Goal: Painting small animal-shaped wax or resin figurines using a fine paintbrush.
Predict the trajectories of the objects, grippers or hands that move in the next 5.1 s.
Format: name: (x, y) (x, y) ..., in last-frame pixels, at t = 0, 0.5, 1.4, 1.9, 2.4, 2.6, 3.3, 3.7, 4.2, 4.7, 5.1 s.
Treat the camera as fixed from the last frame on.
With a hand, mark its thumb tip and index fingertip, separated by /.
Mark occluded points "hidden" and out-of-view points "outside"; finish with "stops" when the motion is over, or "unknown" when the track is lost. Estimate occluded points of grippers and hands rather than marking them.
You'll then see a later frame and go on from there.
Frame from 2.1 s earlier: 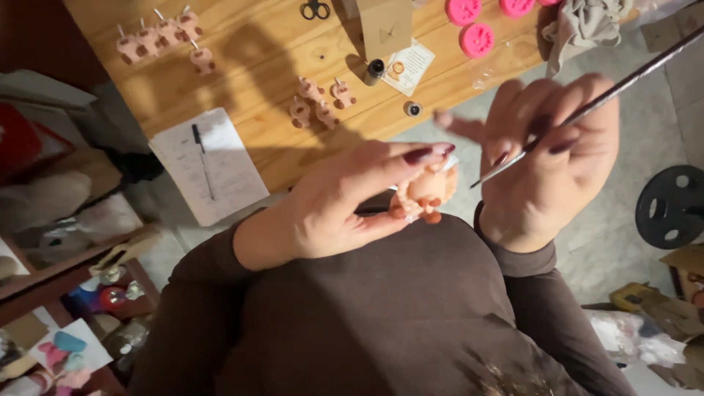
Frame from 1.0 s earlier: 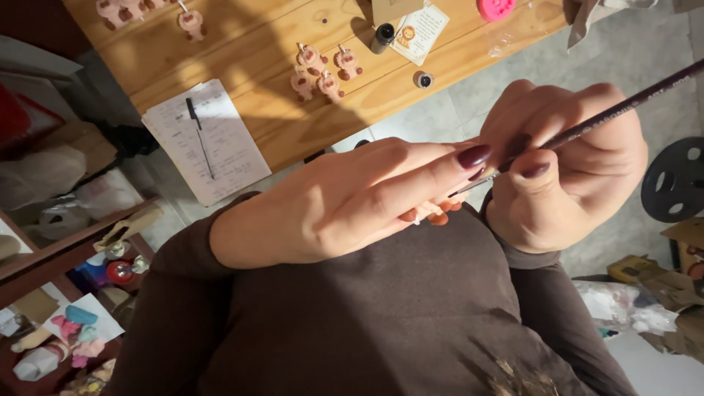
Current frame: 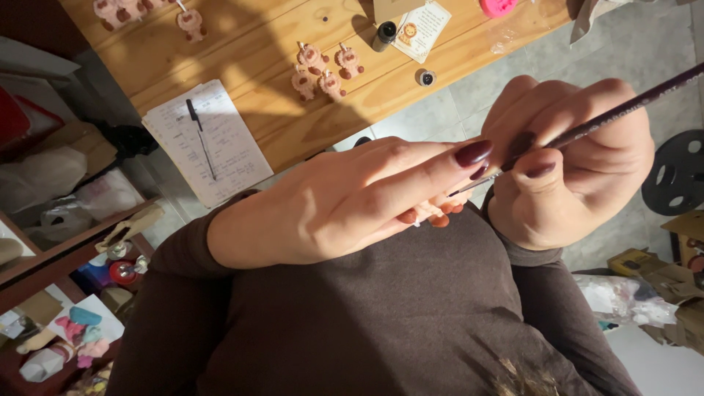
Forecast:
fine dark paintbrush: (579, 132) (578, 137) (576, 138) (575, 139) (602, 145) (602, 146) (601, 150) stops
peach lion figurine candle: (438, 209) (439, 210) (440, 210) (439, 210) (439, 195) (440, 195) (447, 194) stops
left hand: (406, 212)/(451, 165) (410, 209)/(445, 174) (411, 209)/(454, 167) (411, 215)/(442, 175) (420, 214)/(445, 132) (428, 218)/(447, 132) (433, 216)/(450, 127) (439, 215)/(461, 123) (431, 212)/(442, 133) (431, 214)/(448, 131) (431, 210)/(440, 135)
right hand: (535, 166)/(551, 137) (533, 167)/(550, 141) (534, 168)/(549, 144) (532, 169)/(548, 142) (588, 174)/(578, 146) (582, 180)/(574, 150) (580, 184)/(578, 147) stops

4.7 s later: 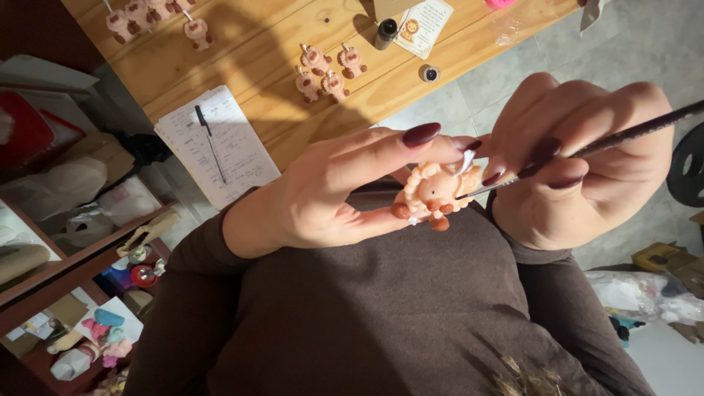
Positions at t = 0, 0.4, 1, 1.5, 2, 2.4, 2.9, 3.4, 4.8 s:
fine dark paintbrush: (590, 148) (587, 147) (586, 147) (585, 148) (586, 150) (586, 152) (584, 152) (586, 153) (570, 132)
left hand: (423, 212)/(425, 129) (424, 208)/(419, 133) (421, 212)/(425, 125) (422, 212)/(424, 128) (428, 213)/(432, 126) (421, 210)/(428, 128) (418, 212)/(426, 130) (421, 212)/(413, 137) (421, 171)/(454, 144)
right hand: (565, 179)/(572, 146) (564, 180)/(570, 143) (564, 175)/(574, 144) (566, 178)/(572, 143) (565, 177)/(574, 142) (568, 178)/(577, 145) (568, 179)/(579, 145) (570, 179)/(577, 144) (532, 157)/(553, 126)

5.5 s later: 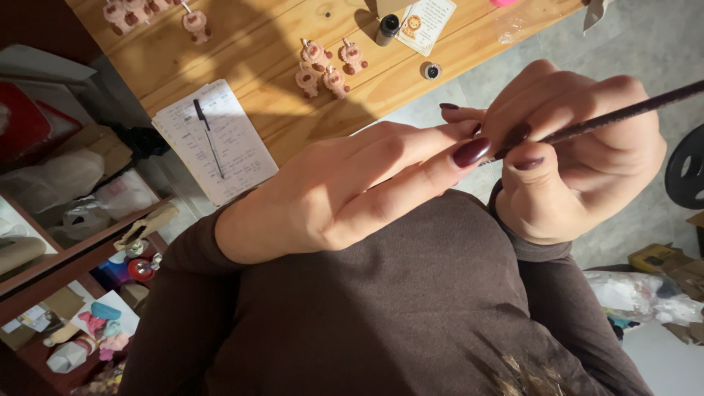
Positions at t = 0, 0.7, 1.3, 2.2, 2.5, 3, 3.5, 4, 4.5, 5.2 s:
fine dark paintbrush: (581, 128) (581, 131) (586, 130) (551, 96) (545, 103) (529, 122) (581, 121) (583, 114) (553, 98) (519, 119)
peach lion figurine candle: hidden hidden hidden (163, 98) (159, 82) (160, 69) (159, 51) stops
peach lion figurine candle: (307, 80) (307, 80) (307, 80) (307, 80) (307, 80) (307, 80) (307, 80) (289, 92) (319, 186) (377, 254)
left hand: (432, 172)/(460, 142) (422, 181)/(457, 146) (428, 179)/(465, 147) (229, 107)/(170, 62) (208, 93)/(164, 61) (211, 85)/(175, 59) (309, 125)/(282, 88) (312, 105)/(279, 71) (363, 190)/(317, 134) (388, 257)/(387, 185)
right hand: (527, 152)/(548, 131) (528, 160)/(552, 132) (530, 158)/(556, 133) (590, 100)/(558, 83) (587, 116)/(554, 107) (580, 133)/(549, 106) (611, 132)/(591, 145) (617, 110)/(603, 114) (509, 134)/(506, 117) (433, 182)/(443, 169)

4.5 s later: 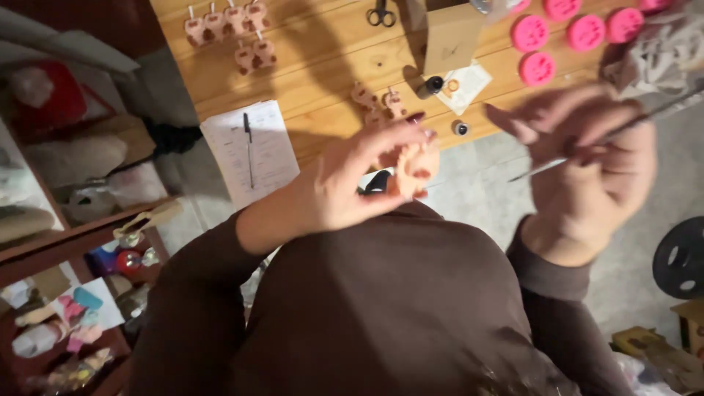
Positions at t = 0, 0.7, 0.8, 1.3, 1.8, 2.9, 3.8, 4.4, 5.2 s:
fine dark paintbrush: (621, 131) (602, 138) (604, 139) (612, 147) (611, 149) (610, 155) (612, 160) (611, 161) (647, 221)
peach lion figurine candle: (414, 168) (474, 221) (472, 220) (478, 220) (478, 218) (477, 219) (480, 219) (478, 220) (472, 199)
left hand: (422, 188)/(412, 128) (445, 245)/(486, 171) (444, 246)/(491, 169) (457, 243)/(489, 167) (457, 244)/(483, 167) (457, 245)/(482, 168) (460, 246)/(493, 166) (454, 246)/(480, 171) (454, 207)/(473, 165)
right hand: (583, 151)/(574, 141) (523, 176)/(524, 171) (526, 175)/(529, 170) (530, 183)/(534, 174) (531, 181)/(535, 170) (527, 183)/(535, 175) (531, 184)/(543, 176) (536, 184)/(543, 177) (585, 225)/(605, 210)

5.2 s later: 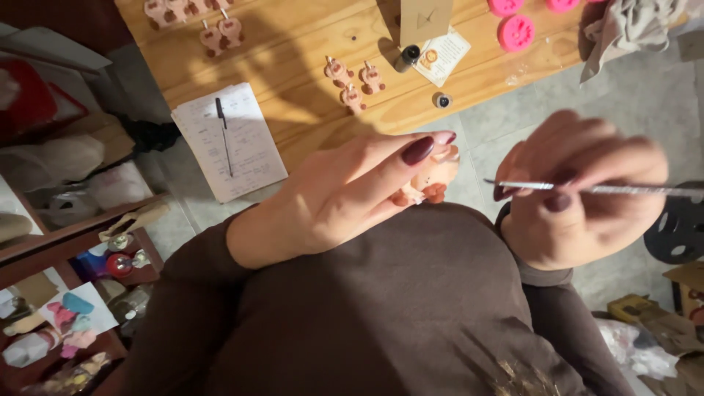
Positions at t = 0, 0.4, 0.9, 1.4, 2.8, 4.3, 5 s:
fine dark paintbrush: (605, 189) (539, 290) (525, 295) (522, 293) (526, 293) (542, 301) (554, 300)
peach lion figurine candle: (430, 178) (429, 177) (431, 180) (433, 180) (432, 182) (430, 181) (435, 194)
left hand: (421, 192)/(430, 144) (421, 186)/(418, 192) (420, 202)/(427, 201) (423, 201)/(433, 204) (424, 204)/(431, 204) (425, 202)/(425, 186) (418, 210)/(439, 168)
right hand: (547, 199)/(565, 182) (477, 243)/(512, 249) (448, 252)/(486, 244) (443, 249)/(482, 242) (444, 255)/(487, 243) (476, 264)/(513, 256) (480, 228)/(510, 254)

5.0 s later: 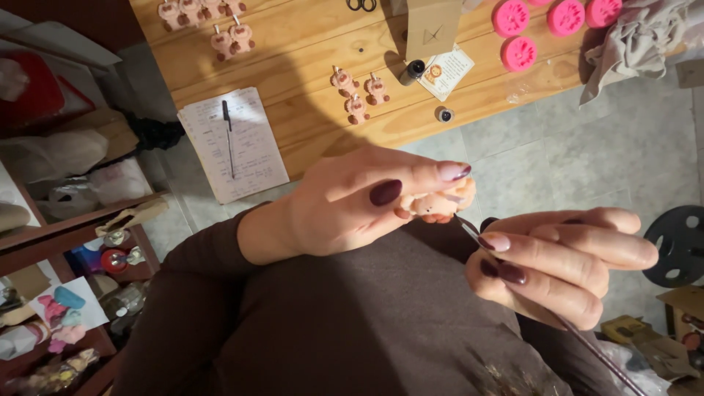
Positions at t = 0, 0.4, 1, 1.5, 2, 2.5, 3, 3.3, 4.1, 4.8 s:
fine dark paintbrush: (550, 311) (553, 314) (541, 313) (542, 315) (542, 314) (542, 316) (543, 316) (543, 316) (543, 318) (610, 213)
peach lion figurine candle: (438, 202) (439, 202) (440, 210) (442, 212) (442, 213) (442, 215) (443, 217) (442, 217) (442, 219) (438, 201)
left hand: (421, 218)/(443, 177) (393, 207)/(437, 178) (400, 220)/(440, 180) (398, 224)/(442, 185) (402, 226)/(444, 185) (404, 226)/(442, 186) (406, 229)/(442, 186) (404, 232)/(440, 189) (408, 234)/(439, 191) (428, 226)/(444, 166)
right hand: (480, 238)/(508, 265) (506, 252)/(529, 275) (464, 266)/(504, 269) (466, 265)/(503, 271) (466, 269)/(503, 272) (465, 270)/(505, 273) (466, 273)/(506, 276) (469, 267)/(504, 274) (470, 264)/(509, 280) (567, 229)/(583, 198)

